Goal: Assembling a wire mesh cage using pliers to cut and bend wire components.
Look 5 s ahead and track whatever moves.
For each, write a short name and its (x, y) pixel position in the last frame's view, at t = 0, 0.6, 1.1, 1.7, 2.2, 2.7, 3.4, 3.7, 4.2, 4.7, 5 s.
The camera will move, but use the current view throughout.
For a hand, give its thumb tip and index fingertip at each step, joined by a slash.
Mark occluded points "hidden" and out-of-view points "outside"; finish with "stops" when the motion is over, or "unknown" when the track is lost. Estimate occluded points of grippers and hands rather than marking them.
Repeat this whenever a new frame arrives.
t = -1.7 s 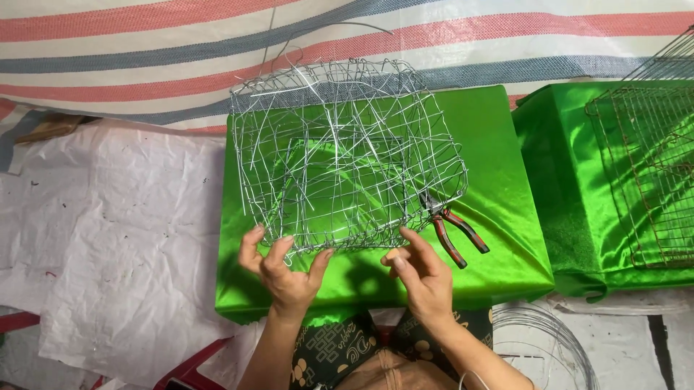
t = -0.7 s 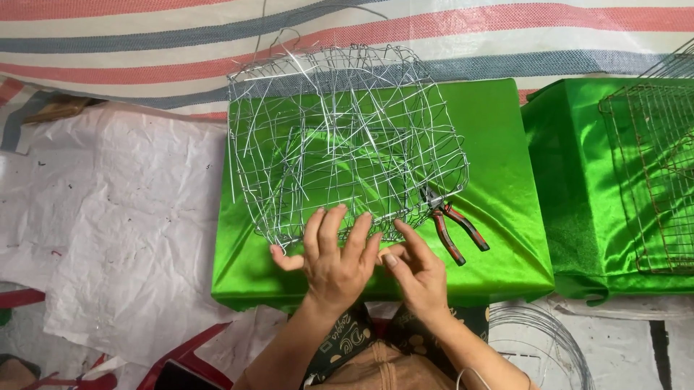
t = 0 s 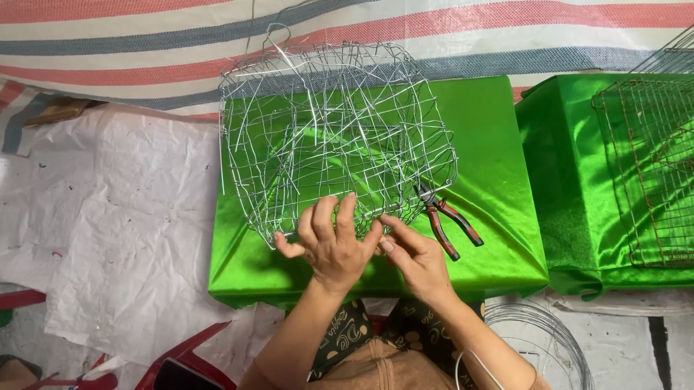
red and black handled pliers: (444, 217) (443, 216) (463, 242) (418, 252) (416, 248) (415, 239) (411, 237) (410, 239) (424, 258) (478, 259) (455, 252)
right hand: (383, 244)/(380, 217) (438, 239)/(453, 230) (469, 254)/(463, 261) (418, 296)/(416, 282) (413, 291)/(408, 272) (415, 290)/(407, 262) (413, 290)/(394, 267) (410, 295)/(392, 264) (430, 308)/(417, 295) (467, 261)/(464, 245) (453, 266)/(453, 260)

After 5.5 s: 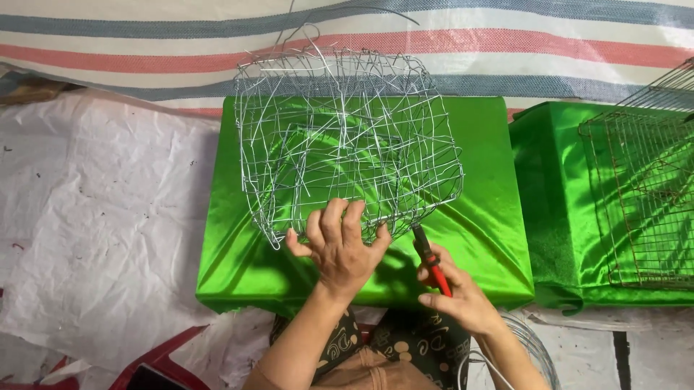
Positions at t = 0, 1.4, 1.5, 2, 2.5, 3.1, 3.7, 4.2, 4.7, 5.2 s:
red and black handled pliers: (430, 260) (445, 242) stops
left hand: (380, 218)/(355, 203) (370, 218)/(356, 201) (371, 217)/(355, 200) (369, 216)/(354, 201) (369, 215)/(353, 201) (372, 211)/(356, 196) (371, 213)/(358, 196) (368, 243)/(356, 222) unknown
right hand: (423, 299)/(419, 283) (425, 230)/(415, 211) (425, 227)/(415, 210) (432, 221)/(431, 206) (425, 197)/(408, 190) (420, 185)/(417, 202) (404, 190)/(408, 200) (408, 202)/(409, 191) (420, 245)/(433, 224) (384, 266)/(383, 256)

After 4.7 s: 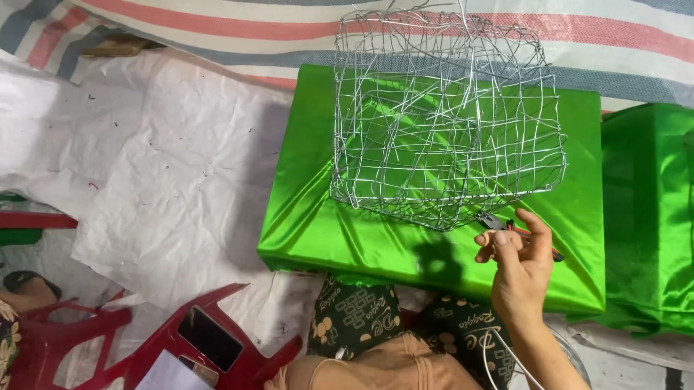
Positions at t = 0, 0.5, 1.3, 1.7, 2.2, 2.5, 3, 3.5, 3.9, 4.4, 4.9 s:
silver wire mesh cage: (445, 121) (445, 121) (444, 124) (440, 124) (441, 126) (450, 102) (440, 118) (446, 104) stops
right hand: (500, 234)/(517, 215) (457, 250)/(457, 241) (534, 226)/(570, 201) (479, 212)/(494, 190) (560, 140)/(558, 118) (585, 85)/(581, 68) (566, 88)/(584, 63) (439, 149)/(443, 119) (444, 163)/(454, 151) (448, 172)/(455, 159) (453, 155)/(468, 129)

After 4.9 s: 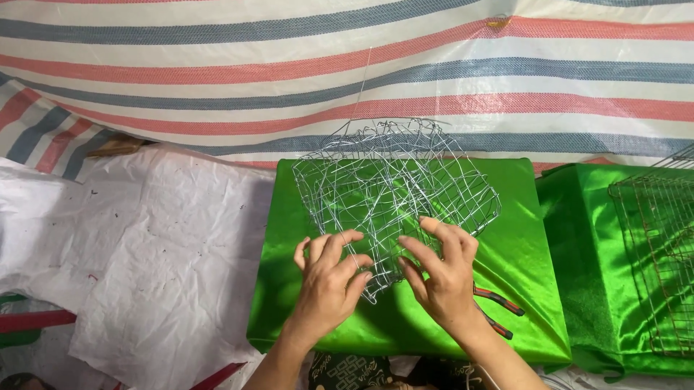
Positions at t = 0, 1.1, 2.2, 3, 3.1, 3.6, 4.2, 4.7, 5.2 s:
left hand: (371, 276)/(368, 268) (377, 267)/(363, 280) (385, 274)/(371, 260) (386, 293)/(371, 256) (384, 293)/(370, 257) (382, 291)/(376, 259) stops
right hand: (398, 256)/(405, 238) (394, 276)/(388, 266) (411, 267)/(412, 256) (452, 285)/(447, 272) (442, 306)/(431, 285) (400, 314)/(396, 281) (392, 313)/(396, 276) (402, 318)/(401, 295) (443, 327)/(423, 292)

